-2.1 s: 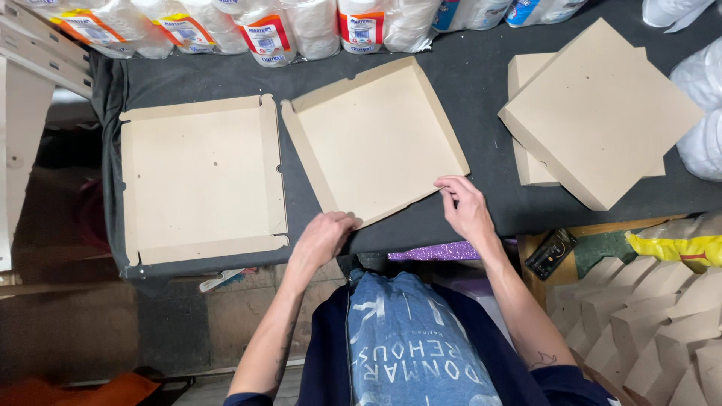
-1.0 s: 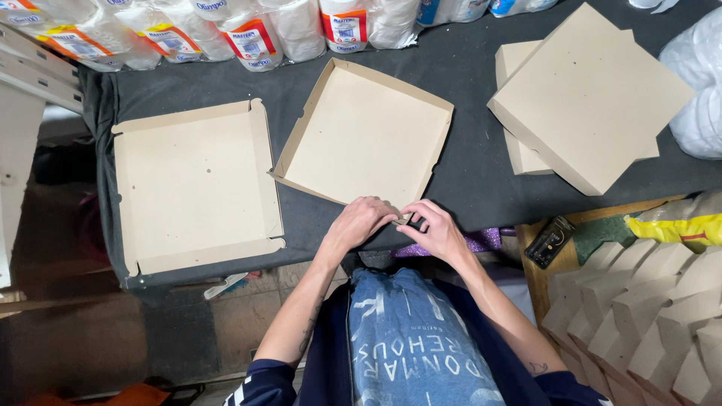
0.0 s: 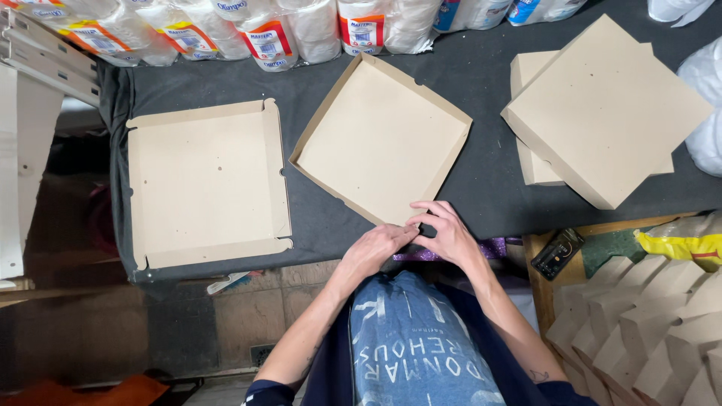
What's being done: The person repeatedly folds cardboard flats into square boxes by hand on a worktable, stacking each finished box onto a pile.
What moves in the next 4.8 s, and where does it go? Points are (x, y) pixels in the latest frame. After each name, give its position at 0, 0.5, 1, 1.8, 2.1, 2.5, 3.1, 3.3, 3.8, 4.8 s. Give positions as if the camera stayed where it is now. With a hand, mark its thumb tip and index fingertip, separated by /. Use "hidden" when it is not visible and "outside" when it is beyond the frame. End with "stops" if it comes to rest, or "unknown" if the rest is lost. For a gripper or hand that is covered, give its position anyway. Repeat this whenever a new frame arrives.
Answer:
brown cardboard box: (381, 141) (381, 141) (381, 139) (462, 165) (527, 143) (602, 100) (609, 103) stops
brown cardboard box: (210, 184) (210, 184) (210, 184) (210, 184) (210, 184) (210, 184) (210, 184) (210, 184) (210, 184) (193, 191)
left hand: (392, 254)/(413, 233) (399, 220)/(399, 223) (391, 227)/(396, 220) (377, 222)/(382, 205) (471, 133)/(452, 101) (559, 50)/(526, 32) (505, 62)/(490, 53) (448, 142)/(444, 130) (281, 257)/(252, 247) (271, 262)/(236, 252)
right hand: (411, 238)/(408, 221) (408, 239)/(415, 238) (398, 231)/(401, 216) (557, 188)/(556, 166) (662, 181)/(651, 175) outside outside (642, 124)/(654, 130) (312, 218)/(301, 194) (253, 193)/(265, 180)

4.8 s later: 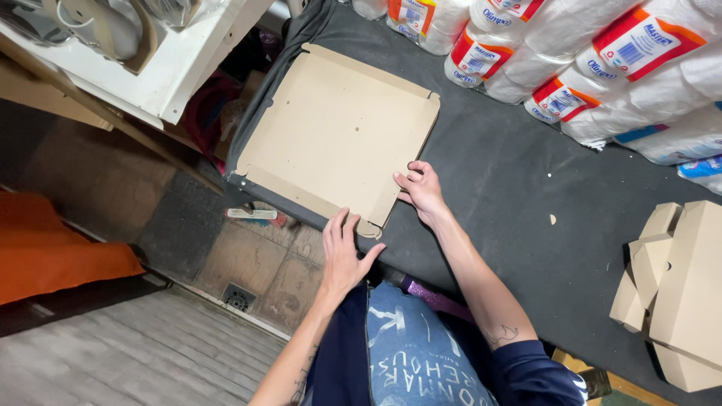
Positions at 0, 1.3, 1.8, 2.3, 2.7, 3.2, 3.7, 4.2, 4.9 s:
brown cardboard box: (336, 138) (520, 188) (512, 190) (519, 196) (518, 196) (520, 200) (517, 202) (516, 198) (509, 206)
left hand: (381, 245)/(357, 217) (425, 198)/(440, 204) (526, 287)/(533, 273) (539, 283)/(527, 282) (534, 287)/(529, 280) (470, 287)/(495, 287) (507, 287)/(497, 285) (487, 274)/(495, 261) (484, 305)/(498, 303)
right hand: (395, 175)/(407, 169) (582, 297)/(586, 297) (560, 297)/(562, 284) (554, 303)/(558, 297) (547, 296)/(555, 285) (538, 291)/(541, 275) (508, 307)/(514, 306) (507, 298)/(511, 286) (553, 287)/(551, 267)

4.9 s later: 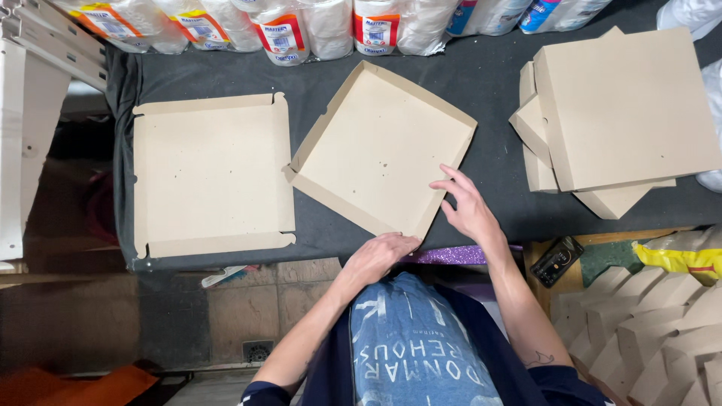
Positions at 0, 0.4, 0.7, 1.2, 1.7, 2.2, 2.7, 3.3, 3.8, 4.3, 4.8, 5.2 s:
brown cardboard box: (384, 152) (382, 151) (382, 145) (390, 154) (387, 148) (387, 146) (388, 145) (402, 156) (432, 185) (633, 129) (617, 118) (617, 118)
left hand: (403, 252)/(415, 243) (405, 231)/(408, 232) (410, 227)/(411, 229) (354, 227)/(356, 219) (400, 251)/(420, 233) (399, 231)/(398, 233) (397, 237)/(397, 236) (322, 218)/(330, 209) (351, 152)/(343, 133) (544, 99)/(528, 92) (514, 122)/(497, 112) (395, 234)/(397, 235)
right hand: (445, 204)/(433, 187) (425, 246)/(428, 241) (416, 237)/(419, 228) (447, 230)/(443, 221) (416, 242)/(412, 225) (407, 244)/(415, 243) (401, 237)/(408, 230) (519, 178)/(512, 161) (597, 210)/(561, 189) outside outside (485, 123)/(486, 117)

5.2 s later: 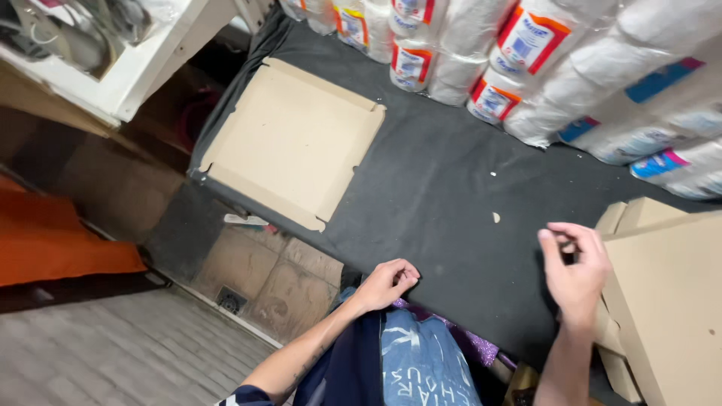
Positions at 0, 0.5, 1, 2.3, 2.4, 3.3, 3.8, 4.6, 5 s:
brown cardboard box: (293, 143) (293, 143) (290, 141) (441, 233) (436, 234) (432, 220) (431, 219) (441, 223) (448, 219)
left hand: (415, 278)/(417, 280) (302, 258)/(293, 235) (293, 249)/(286, 232) (368, 180)/(375, 170) (367, 181)/(378, 179) (450, 309)/(441, 307) (441, 314)/(436, 302) (411, 338)/(437, 318) (429, 311)/(425, 310)
right hand: (556, 232)/(560, 227) (326, 201)/(344, 180) (327, 165)/(345, 161) (512, 295)/(523, 283) (502, 299)/(509, 288) (462, 322)/(464, 319) (453, 316)/(457, 306) (420, 324)/(432, 307) (430, 329)/(441, 322)

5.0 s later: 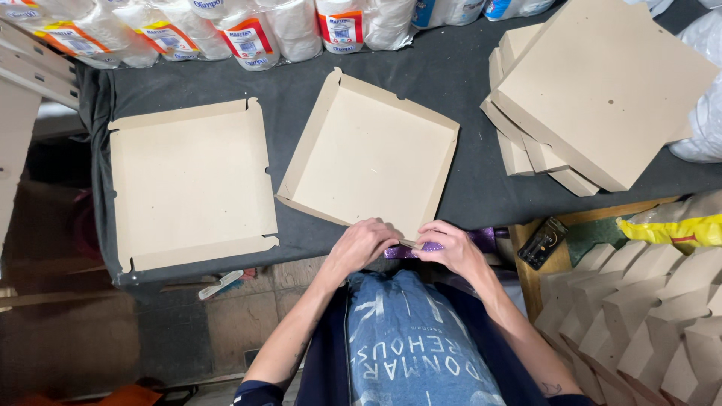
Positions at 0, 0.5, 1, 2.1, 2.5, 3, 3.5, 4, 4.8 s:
brown cardboard box: (370, 158) (365, 150) stops
left hand: (401, 243)/(399, 245) (402, 224)/(405, 225) (400, 223)/(405, 222) (378, 250)/(398, 236) (380, 235)/(380, 233) (383, 226)/(387, 220) (329, 218)/(330, 214) (380, 244)/(400, 228) (379, 232)/(381, 233)
right hand: (415, 256)/(419, 244) (419, 239)/(421, 232) (417, 235)/(417, 222) (407, 227)/(404, 209) (396, 244)/(402, 241) (388, 236)/(389, 225) (425, 220)/(421, 209) (412, 226)/(402, 214) (389, 241)/(397, 236)

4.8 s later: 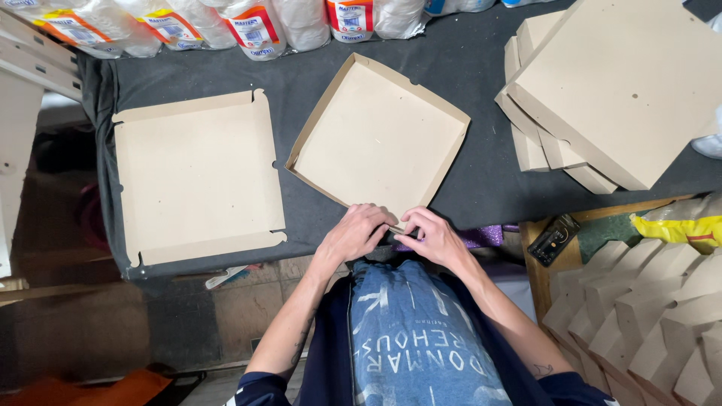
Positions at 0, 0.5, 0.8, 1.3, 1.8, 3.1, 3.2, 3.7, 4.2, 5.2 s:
brown cardboard box: (379, 142) (381, 142) (419, 154) (511, 112) outside (473, 148) stops
brown cardboard flat: (199, 177) (199, 177) (199, 177) (199, 177) (199, 177) (199, 177) (199, 177) (199, 177) (202, 182) (329, 120)
left hand: (391, 229)/(392, 229) (394, 232)/(392, 232) (396, 234)/(400, 237) (295, 163)/(298, 136) outside (215, 253)/(191, 251) (189, 252)/(159, 252) (158, 243)/(119, 245) (161, 244)/(117, 243) (230, 182)/(223, 172)
right hand: (401, 237)/(408, 232) (411, 233)/(417, 207) (477, 175)/(486, 156) (509, 188)/(523, 168) outside (289, 211)/(284, 186) (273, 211)/(274, 182) (255, 199)/(270, 178) (255, 190)/(271, 177) (420, 142)/(424, 129)

